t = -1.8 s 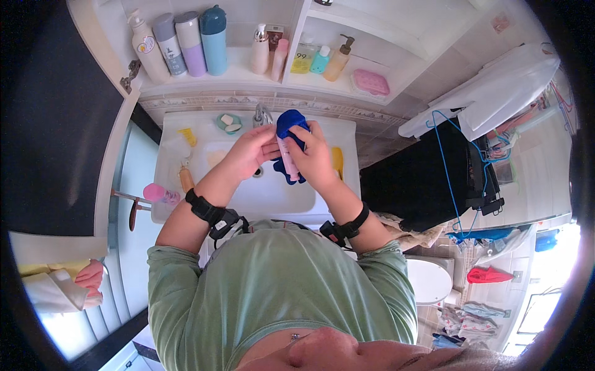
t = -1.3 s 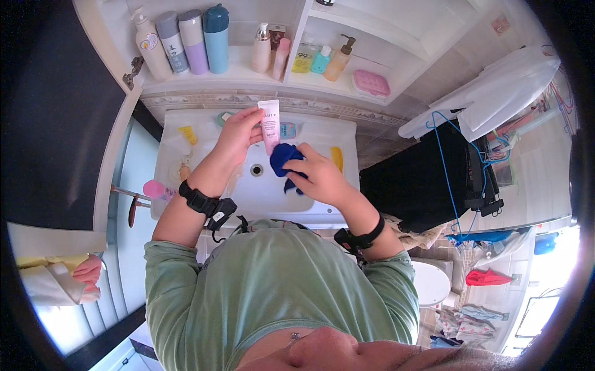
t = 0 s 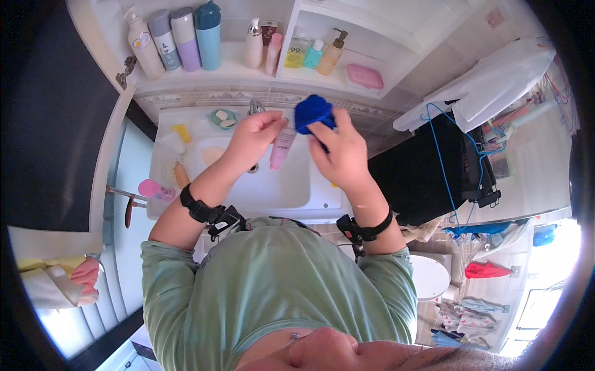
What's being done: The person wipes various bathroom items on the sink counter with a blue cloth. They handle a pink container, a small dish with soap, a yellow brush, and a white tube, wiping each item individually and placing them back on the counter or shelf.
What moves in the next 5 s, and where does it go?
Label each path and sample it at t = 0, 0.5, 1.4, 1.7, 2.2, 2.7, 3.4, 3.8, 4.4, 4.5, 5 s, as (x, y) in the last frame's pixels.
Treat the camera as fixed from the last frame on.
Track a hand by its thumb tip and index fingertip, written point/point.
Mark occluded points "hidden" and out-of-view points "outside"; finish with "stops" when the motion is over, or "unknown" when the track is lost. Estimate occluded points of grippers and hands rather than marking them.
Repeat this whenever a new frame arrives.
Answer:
pink and white cream tube: (282, 147) (284, 141) (274, 136) (269, 137) (279, 139) (266, 116) (269, 111) (267, 122) (285, 129) (285, 130) (266, 111)
blue cloth: (313, 115) (291, 128) (275, 122) (273, 113) (287, 100) (271, 156) (276, 136) (285, 164) (327, 108) (325, 108) (271, 156)
left hand: (281, 122)/(287, 118) (272, 106)/(276, 106) (260, 90)/(295, 95) (250, 86)/(286, 87) (262, 85)/(298, 87) (252, 72)/(293, 72) (256, 71)/(300, 68) (252, 72)/(298, 67) (266, 71)/(316, 69) (268, 70)/(317, 67) (247, 58)/(296, 52)
right hand: (315, 139)/(310, 126) (294, 153)/(287, 142) (272, 137)/(274, 122) (272, 133)/(271, 120) (282, 123)/(285, 106) (281, 176)/(274, 171) (281, 161)/(276, 151) (295, 185)/(287, 175) (321, 120)/(327, 102) (318, 120)/(323, 102) (285, 178)/(278, 172)

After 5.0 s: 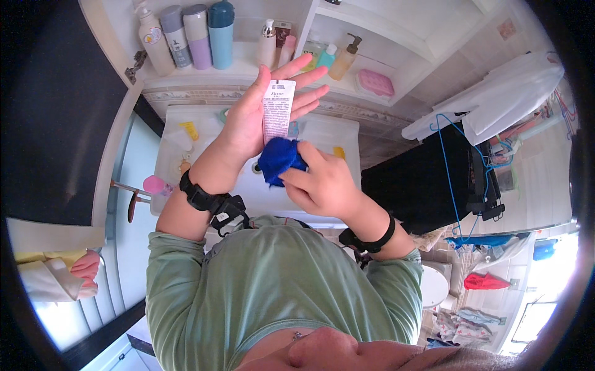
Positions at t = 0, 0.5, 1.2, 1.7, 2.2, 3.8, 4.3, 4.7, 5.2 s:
pink and white cream tube: (277, 116) (281, 94) (283, 128) (301, 100) (278, 110) (291, 108) (306, 130) (299, 109) (304, 142)
blue cloth: (280, 160) (288, 118) (302, 165) (318, 135) (354, 147) (296, 148) (340, 111) (296, 155) (325, 98)
left hand: (260, 60)/(309, 56) (263, 64)/(305, 59) (270, 73)/(320, 74) (313, 101)/(308, 81) (263, 78)/(313, 85) (272, 74)/(329, 92) (289, 87)/(334, 103) (283, 80)/(329, 97) (292, 92)/(327, 101)
right hand: (293, 184)/(286, 177) (290, 147)/(285, 132) (292, 170)/(287, 146) (297, 135)/(313, 114) (340, 152)/(358, 140) (294, 177)/(294, 165) (327, 131)/(333, 117) (295, 176)/(294, 164) (320, 122)/(322, 106)

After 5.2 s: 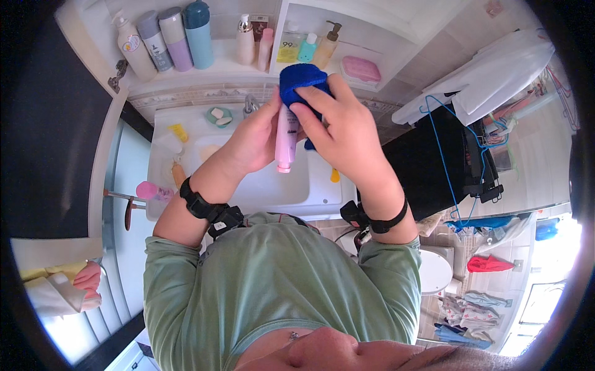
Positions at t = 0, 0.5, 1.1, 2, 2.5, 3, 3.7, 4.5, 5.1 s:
pink and white cream tube: (287, 134) (271, 108) (280, 133) (272, 127) (292, 127) (299, 134) (301, 113) (296, 93) (254, 93)
blue cloth: (303, 87) (271, 153) (307, 104) (341, 122) (353, 129) (346, 131) (320, 134) (294, 117) (312, 149)
left hand: (270, 85)/(308, 90) (251, 73)/(303, 78) (274, 96)/(300, 116) (281, 109)/(290, 105) (309, 150)/(308, 108) (311, 164)/(321, 110) (299, 114)/(314, 102) (254, 84)/(309, 89) (257, 69)/(270, 57)
right hand: (300, 112)/(301, 96) (279, 181)/(276, 171) (304, 129)/(307, 119) (335, 131)/(340, 122) (345, 144)/(351, 132) (334, 157)/(336, 143) (312, 161)/(314, 150) (288, 143)/(293, 130) (313, 129)/(307, 114)

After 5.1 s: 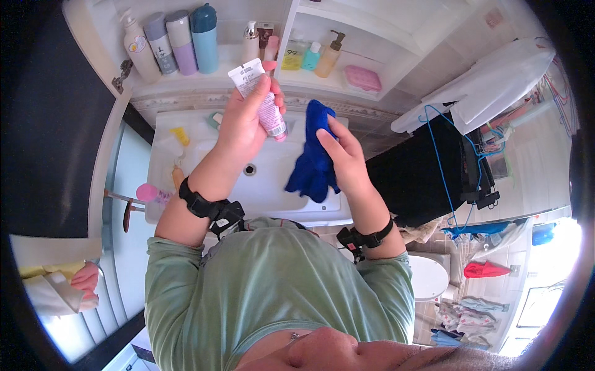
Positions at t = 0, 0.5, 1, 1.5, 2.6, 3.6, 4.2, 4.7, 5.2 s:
pink and white cream tube: (261, 99) (276, 89) (272, 89) (276, 94) (283, 123) (274, 130) (299, 145) (274, 120) (298, 122)
blue cloth: (315, 156) (299, 166) (314, 160) (316, 161) (288, 148) (290, 174) (304, 110) (293, 168) (305, 182)
left hand: (266, 77)/(277, 65) (289, 74)/(295, 63) (286, 78)/(293, 66) (289, 84)/(295, 73) (281, 104)/(302, 109) (263, 99)/(291, 105) (290, 110)/(306, 113) (261, 86)/(281, 83) (288, 89)/(308, 85)
right hand: (317, 136)/(311, 122) (308, 129)/(286, 136) (320, 133)/(299, 137) (320, 136)/(302, 137) (291, 171)/(290, 157) (298, 187)/(294, 177) (301, 131)/(302, 116) (300, 185)/(294, 175) (291, 159)/(291, 151)

